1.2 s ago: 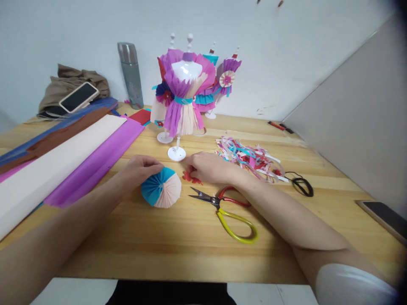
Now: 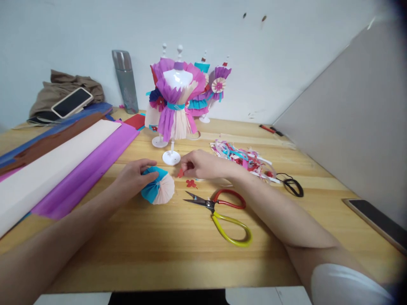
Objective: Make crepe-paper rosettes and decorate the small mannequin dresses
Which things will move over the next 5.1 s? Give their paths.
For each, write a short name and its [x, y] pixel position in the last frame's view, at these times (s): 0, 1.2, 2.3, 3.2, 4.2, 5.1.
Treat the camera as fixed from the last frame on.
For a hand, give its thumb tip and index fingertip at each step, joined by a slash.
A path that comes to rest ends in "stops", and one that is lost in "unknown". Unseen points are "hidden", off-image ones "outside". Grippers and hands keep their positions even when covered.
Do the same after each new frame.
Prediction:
blue and cream paper rosette: [158, 186] hidden [147, 173] [162, 169] [160, 182] [159, 185]
right hand: [189, 175]/[189, 177] [189, 175]/[188, 177] [189, 177]/[184, 181] [187, 174]/[185, 178] [183, 167]/[184, 174] [186, 158]/[193, 164]

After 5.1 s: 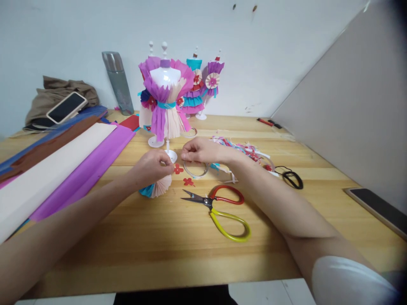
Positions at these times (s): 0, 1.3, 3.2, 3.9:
left hand: [171, 167]/[170, 174] [169, 167]/[178, 172] [188, 186]/[193, 192] [180, 154]/[179, 160]
right hand: [181, 157]/[189, 163] [187, 168]/[182, 174] [211, 201]/[212, 206] [183, 157]/[187, 159]

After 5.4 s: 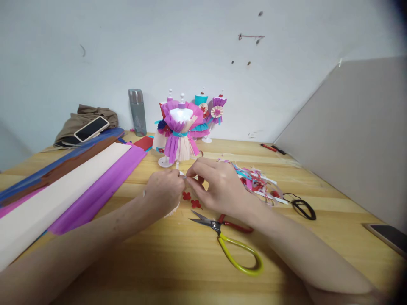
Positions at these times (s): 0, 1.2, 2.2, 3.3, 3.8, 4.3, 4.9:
left hand: [177, 183]/[178, 188] [185, 190]/[182, 193] [180, 191]/[178, 199] [178, 179]/[178, 186] [180, 181]/[176, 189] [183, 180]/[182, 190] [186, 182]/[186, 191]
right hand: [190, 177]/[190, 182] [190, 185]/[186, 187] [193, 187]/[188, 195] [190, 177]/[177, 174] [188, 177]/[179, 180] [186, 173]/[186, 185] [186, 178]/[192, 174]

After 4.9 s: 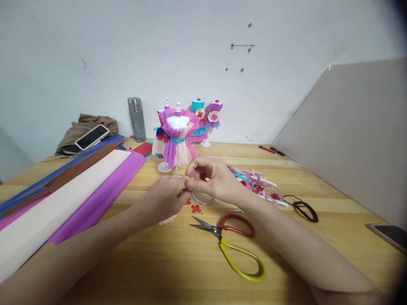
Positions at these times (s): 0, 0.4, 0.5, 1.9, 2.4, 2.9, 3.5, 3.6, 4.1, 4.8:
left hand: [185, 187]/[185, 197] [180, 174]/[183, 180] [179, 176]/[179, 186] [185, 174]/[184, 183] [180, 189]/[180, 197] unknown
right hand: [184, 184]/[190, 180] [192, 178]/[188, 182] [191, 178]/[188, 183] [197, 173]/[198, 181] [189, 183]/[183, 191] [187, 186]/[181, 194] [194, 200]/[191, 209] [195, 200]/[192, 209] [193, 202]/[193, 210] [188, 190]/[193, 195]

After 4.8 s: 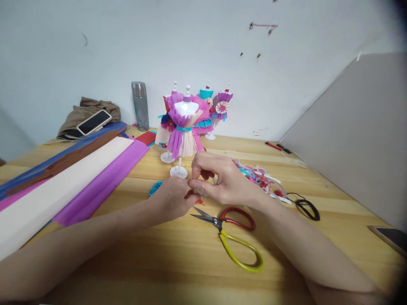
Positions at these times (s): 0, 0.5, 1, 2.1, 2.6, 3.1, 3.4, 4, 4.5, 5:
blue and cream paper rosette: [156, 189] [166, 197] [170, 191] [171, 185] [170, 184] [164, 182] [167, 186] [169, 189] [168, 191] [171, 188]
small red paper flower: hidden hidden hidden [188, 192] [188, 194] [187, 184] [178, 187] [175, 187] [175, 187] [184, 176]
left hand: [195, 192]/[192, 200] [155, 183]/[150, 188] [165, 185]/[163, 185] [168, 190]/[163, 196] [167, 187]/[164, 193] [167, 184]/[165, 184] [174, 187]/[173, 186] [175, 192]/[177, 190] stops
right hand: [193, 180]/[198, 185] [182, 187]/[182, 189] [181, 185]/[171, 178] [193, 188]/[190, 191] [194, 191]/[192, 194] [189, 186]/[190, 185] [179, 187]/[176, 181] [182, 186]/[171, 179] [181, 187]/[171, 180] [189, 176]/[181, 170]

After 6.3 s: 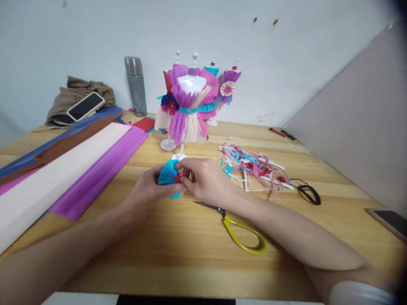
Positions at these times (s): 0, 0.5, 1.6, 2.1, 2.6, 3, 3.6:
blue and cream paper rosette: [173, 178] [173, 179] [173, 178] [176, 180] [176, 184] [179, 186] [182, 189]
small red paper flower: [178, 179] [177, 179] [175, 178] [180, 180] [181, 185] [184, 186] hidden
left hand: [183, 185]/[180, 179] [183, 180]/[179, 175] [181, 177]/[178, 173] [185, 180]/[183, 178] [187, 185]/[185, 185] [190, 187]/[186, 185] [194, 193]/[185, 190]
right hand: [186, 178]/[175, 172] [185, 168]/[182, 168] [198, 135]/[203, 137] [189, 177]/[191, 182] [179, 184]/[181, 187] [183, 187]/[186, 188] [178, 197]/[192, 187]

